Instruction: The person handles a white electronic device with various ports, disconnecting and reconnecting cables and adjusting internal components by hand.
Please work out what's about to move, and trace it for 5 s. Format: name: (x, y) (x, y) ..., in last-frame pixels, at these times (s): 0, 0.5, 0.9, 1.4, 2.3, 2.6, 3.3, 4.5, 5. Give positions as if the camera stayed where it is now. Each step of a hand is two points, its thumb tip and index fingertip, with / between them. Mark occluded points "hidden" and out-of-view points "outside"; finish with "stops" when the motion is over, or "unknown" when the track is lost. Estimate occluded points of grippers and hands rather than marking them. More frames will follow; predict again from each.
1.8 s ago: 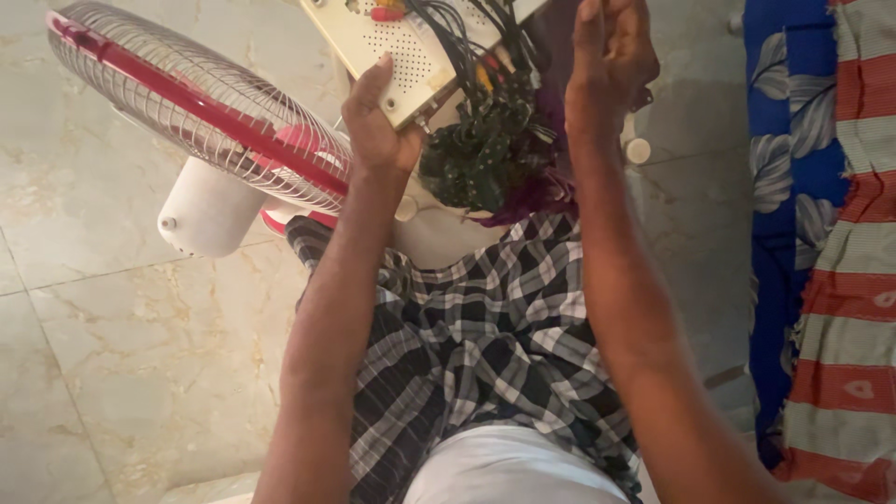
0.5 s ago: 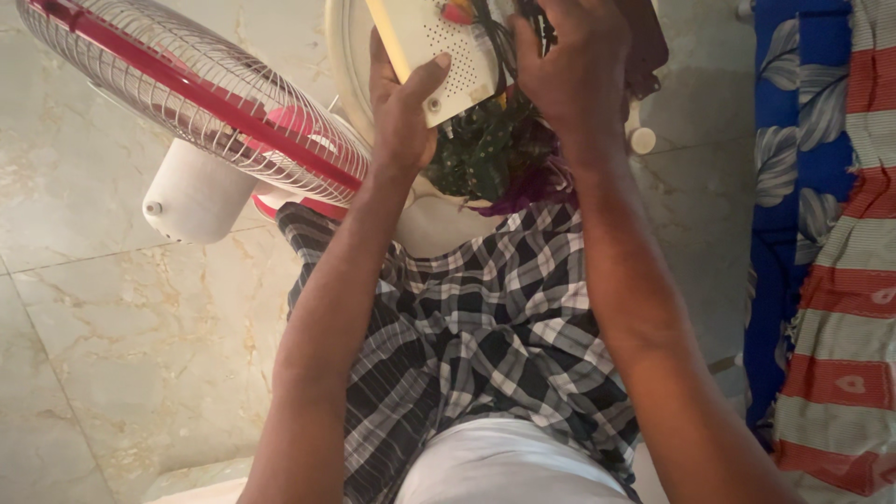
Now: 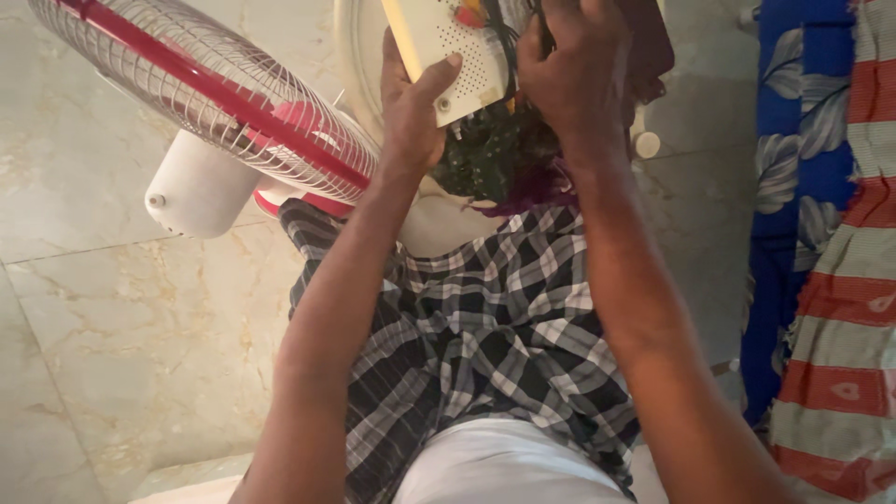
white set-top box with wrapped cables: (476, 35) (472, 37) (477, 37) (471, 38) (460, 47) (459, 50) (461, 51) (468, 59) (467, 58)
left hand: (454, 60)/(429, 13) (454, 61)/(429, 10) (458, 64)/(436, 16) (449, 61)/(427, 21) (445, 56)/(417, 18) (444, 59)/(412, 16) (444, 57)/(417, 21) (441, 63)/(423, 33) (441, 61)/(417, 30)
right hand: (540, 23)/outside (536, 22)/outside (541, 29)/(542, 0) (536, 36)/(535, 0) (524, 23)/(528, 5) (526, 16)/(530, 10) (526, 14)/outside (543, 22)/(556, 14) (548, 17)/(556, 13)

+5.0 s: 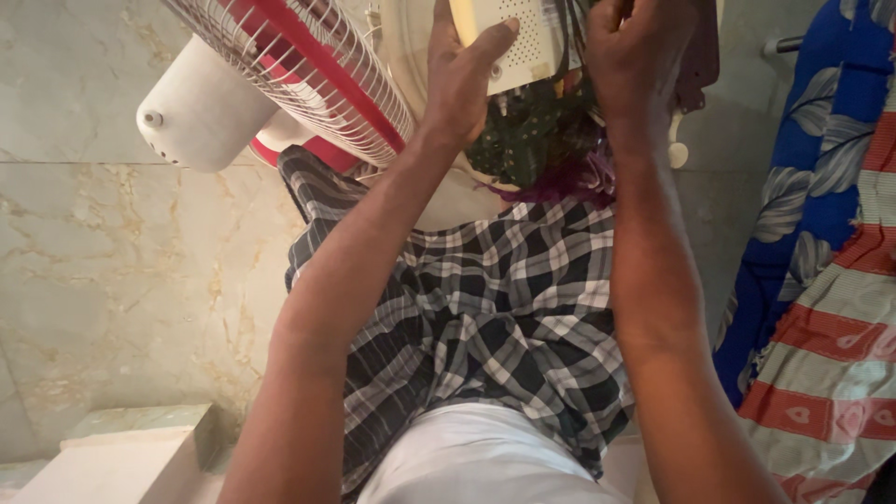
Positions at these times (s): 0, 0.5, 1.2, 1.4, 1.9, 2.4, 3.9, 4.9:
white set-top box with wrapped cables: (532, 31) (535, 32) (539, 40) (537, 39) (539, 36) (540, 40) (549, 31) (520, 1)
left hand: (509, 28)/outside (511, 39)/outside (523, 51)/outside (521, 50)/outside (513, 52)/(488, 4) (516, 47)/outside (506, 45)/(511, 21) (472, 38)/(475, 8)
right hand: (622, 7)/(632, 4) (615, 8)/outside (604, 9)/outside (609, 10)/(628, 3) (616, 9)/(632, 11) (606, 10)/outside (621, 1)/outside outside

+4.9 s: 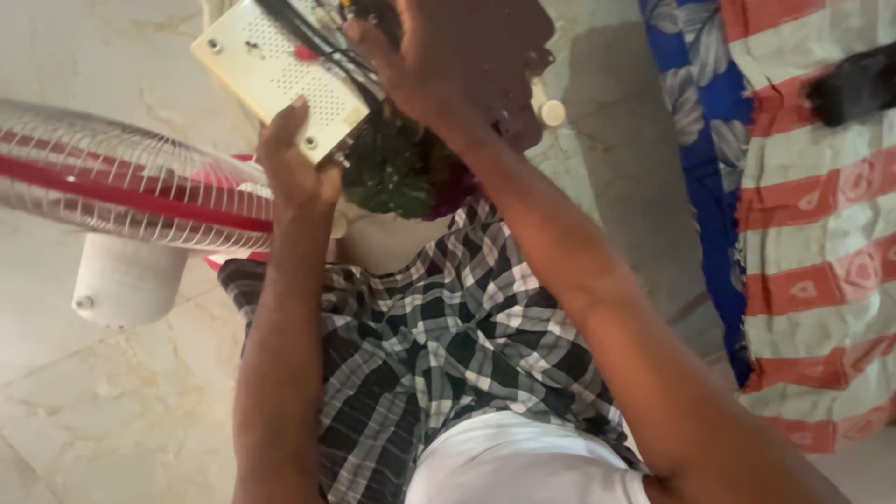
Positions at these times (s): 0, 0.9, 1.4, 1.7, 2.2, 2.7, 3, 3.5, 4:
white set-top box with wrapped cables: (325, 59) (317, 39) (309, 35) (308, 30) (317, 29) (314, 43) (313, 52) (336, 61) (388, 76)
left hand: (298, 107)/(298, 79) (284, 84)/(290, 61) (275, 74)/(286, 59) (266, 71)/(282, 49) (270, 72)/(288, 47) (258, 77)/(282, 49) (258, 80)/(286, 54) (287, 97)/(302, 68) (297, 104)/(328, 81)
right hand: (353, 29)/outside outside (473, 2)/(430, 17) (408, 52)/(392, 48) (394, 84)/(390, 36) (453, 20)/(422, 17) (512, 15)/(428, 17) (456, 63)/(435, 65) (478, 112)/(463, 101)

